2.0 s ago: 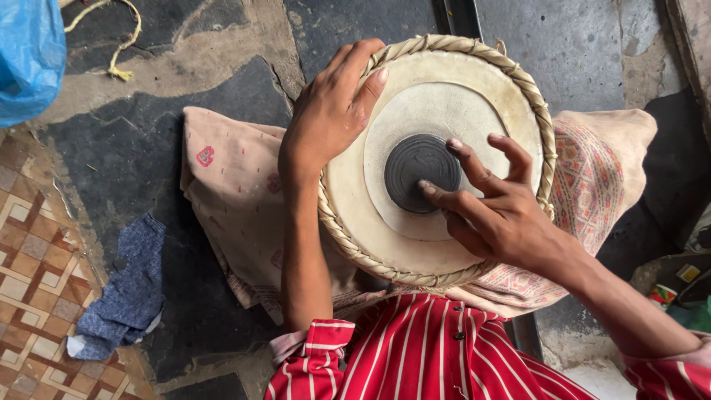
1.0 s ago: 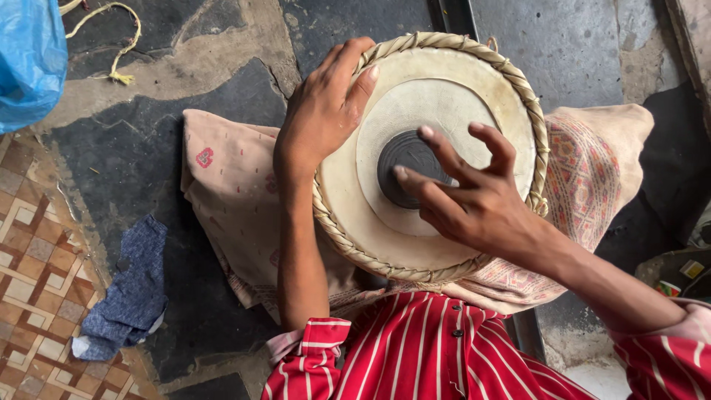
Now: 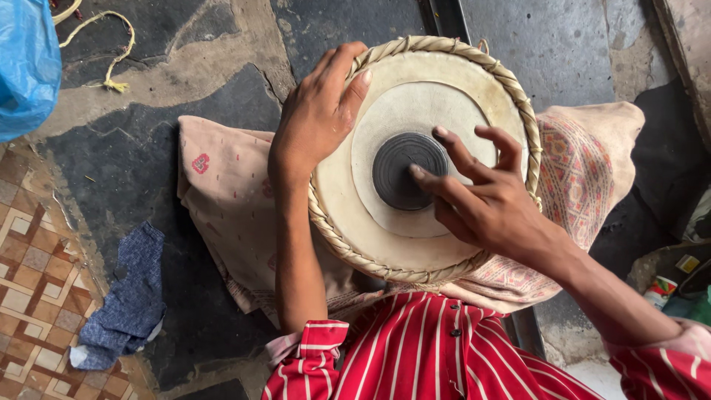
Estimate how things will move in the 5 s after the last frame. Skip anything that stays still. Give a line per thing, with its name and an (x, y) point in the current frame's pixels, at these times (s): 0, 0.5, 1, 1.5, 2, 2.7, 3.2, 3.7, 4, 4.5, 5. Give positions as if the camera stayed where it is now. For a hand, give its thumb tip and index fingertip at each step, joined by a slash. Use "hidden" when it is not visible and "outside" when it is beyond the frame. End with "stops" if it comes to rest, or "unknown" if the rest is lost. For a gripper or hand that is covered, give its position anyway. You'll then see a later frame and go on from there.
right hand: (436, 198)/(414, 173) (414, 202)/(404, 182) (439, 208)/(414, 183) (415, 191)/(402, 160) (428, 208)/(403, 184) (435, 207)/(410, 187) (419, 187)/(405, 156) (425, 205)/(401, 185) (415, 190)/(401, 161) (435, 204)/(412, 185) (422, 185)/(410, 158)

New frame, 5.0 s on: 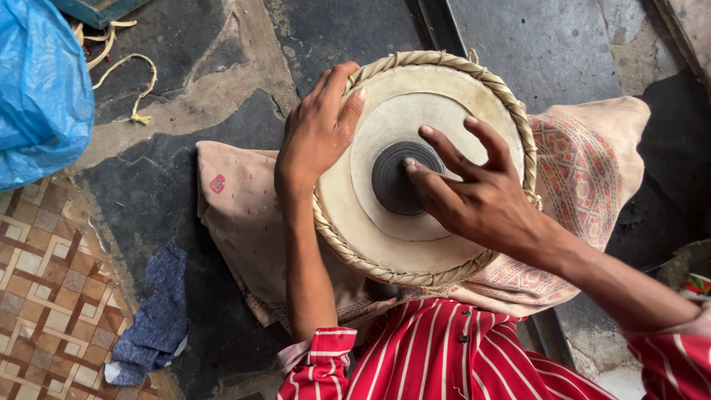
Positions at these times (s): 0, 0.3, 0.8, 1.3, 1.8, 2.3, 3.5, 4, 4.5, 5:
tabla drum with braided rim: (423, 169) (422, 170) (424, 175) (428, 186) (428, 186) (427, 184) (402, 162) (401, 158) (401, 155) (406, 162)
left hand: (359, 91)/(351, 66) (358, 90)/(352, 67) (357, 97)/(352, 72) (374, 123)/(356, 81) (392, 142)/(357, 82) (396, 148)/(354, 80) (358, 105)/(322, 69) (358, 102)/(323, 64) (355, 98)/(321, 61) (590, 344)/(600, 309)
right hand: (424, 191)/(410, 166) (471, 187)/(458, 166) (469, 242)/(469, 188) (495, 272)/(519, 198) (474, 273)/(491, 204) (479, 274)/(506, 207) (640, 213)/(700, 201) (587, 230)/(594, 222) (649, 248)/(649, 244) outside/(659, 385)

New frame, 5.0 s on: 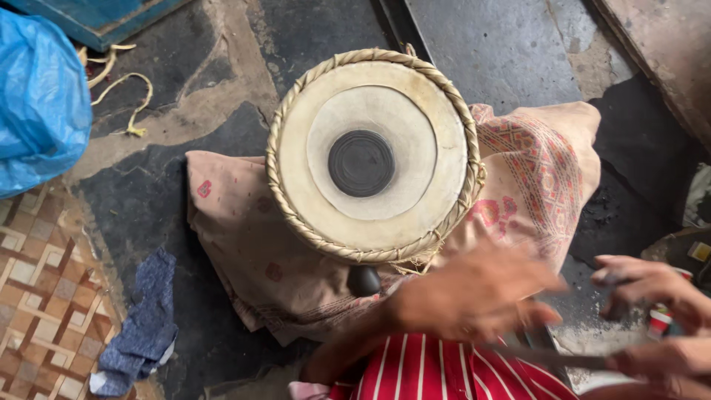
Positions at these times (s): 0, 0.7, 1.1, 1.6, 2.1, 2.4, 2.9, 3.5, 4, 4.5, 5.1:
thin flexible metal scraper blade: (555, 358) (447, 271) (455, 271) (451, 274) (446, 284) (443, 282) (439, 283) (439, 284) (441, 285) (439, 289) (443, 295)
left hand: (550, 318)/(561, 287) (463, 273)/(463, 265) (464, 276)/(467, 269) (460, 283)/(455, 283) (453, 295)/(452, 277) (443, 292)/(441, 277) (441, 293)/(430, 281) (437, 292)/(431, 278) (443, 294)/(432, 283) (439, 297)/(435, 288) (434, 294)/(431, 291)
right hand: (620, 386)/(623, 359) (498, 270)/(483, 217) (497, 267)/(528, 247) (488, 279)/(509, 233) (474, 293)/(492, 261) (493, 307)/(485, 252) (482, 309)/(478, 257) (489, 309)/(487, 256) (487, 308)/(478, 246) (462, 310)/(472, 254) (495, 310)/(500, 279)

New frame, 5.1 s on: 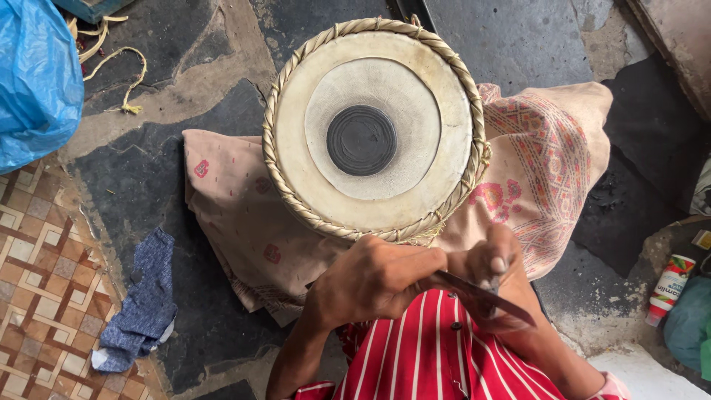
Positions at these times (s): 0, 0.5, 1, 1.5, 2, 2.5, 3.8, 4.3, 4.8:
thin flexible metal scraper blade: (442, 277) (434, 237) (408, 241) (123, 344) (156, 335) (218, 279) (388, 193) (411, 148) (391, 129)
left hand: (432, 276)/(430, 272) (414, 240)/(413, 229) (395, 223)/(387, 209) (109, 356)/(165, 338) (179, 322)/(213, 301) (233, 271)/(264, 263) (366, 215)/(363, 174) (311, 182)/(317, 153) (313, 163)/(330, 121)
right hand: (495, 293)/(501, 262) (462, 243)/(484, 226) (547, 207)/(556, 213) (600, 190)/(611, 189) (600, 211)/(622, 202) (554, 213)/(573, 214) (420, 194)/(412, 164) (457, 170)/(471, 178) (444, 172)/(459, 183)

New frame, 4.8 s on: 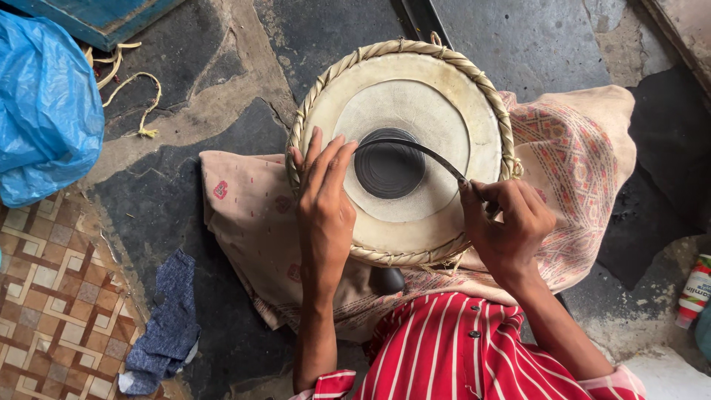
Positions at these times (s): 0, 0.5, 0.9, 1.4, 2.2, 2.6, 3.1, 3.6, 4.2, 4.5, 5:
thin flexible metal scraper blade: (411, 144) (410, 145) (410, 154) (409, 173) (409, 166) (410, 170) (411, 174) (411, 161) (492, 183) (489, 153) (511, 137)
left hand: (334, 182)/(351, 141) (335, 176)/(350, 141) (333, 188)/(347, 152) (328, 211)/(346, 173) (332, 215)/(341, 175) (331, 223)/(342, 183) (332, 229)/(345, 185) (332, 212)/(343, 173) (364, 214)/(366, 208) (390, 213)/(388, 205) (449, 237)/(444, 244)
right hand: (466, 185)/(482, 195) (465, 187)/(482, 198) (467, 191)/(484, 203) (467, 206)/(486, 220) (466, 188)/(485, 197) (471, 187)/(488, 192) (471, 196)/(487, 203) (466, 180)/(485, 187) (519, 190)/(576, 141) (446, 239)/(446, 196) (465, 216)/(455, 214)

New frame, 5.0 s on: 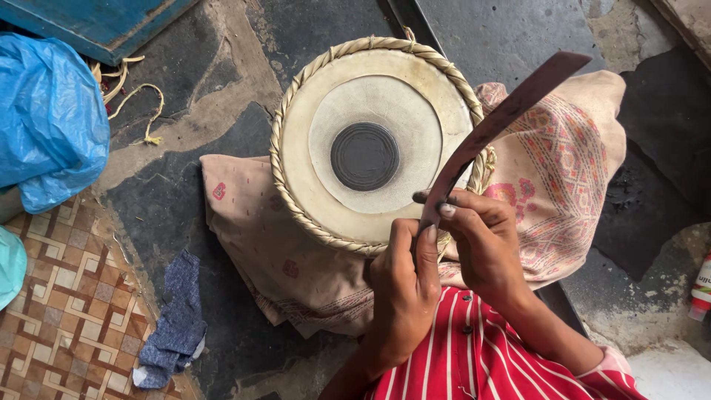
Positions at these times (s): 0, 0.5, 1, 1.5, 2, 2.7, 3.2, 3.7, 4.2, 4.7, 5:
thin flexible metal scraper blade: (489, 128) (510, 134) (530, 141) (479, 130) (243, 139) (261, 137) (278, 104) stops
left hand: (431, 228)/(427, 235) (448, 235)/(440, 237) (451, 233)/(442, 238) (423, 227)/(425, 239) (281, 226)/(297, 238) (267, 165)/(280, 174) (274, 152)/(282, 160) (305, 46)/(304, 44) (356, 56)/(353, 57) stops
right hand: (450, 208)/(441, 206) (472, 194)/(453, 189) (527, 162)/(495, 169) (697, 185)/(680, 178) (634, 194)/(636, 201) (624, 188)/(634, 186) (633, 182)/(634, 176) (447, 220)/(432, 178) (392, 224)/(373, 175) (405, 230)/(385, 181) (404, 199)/(377, 157)

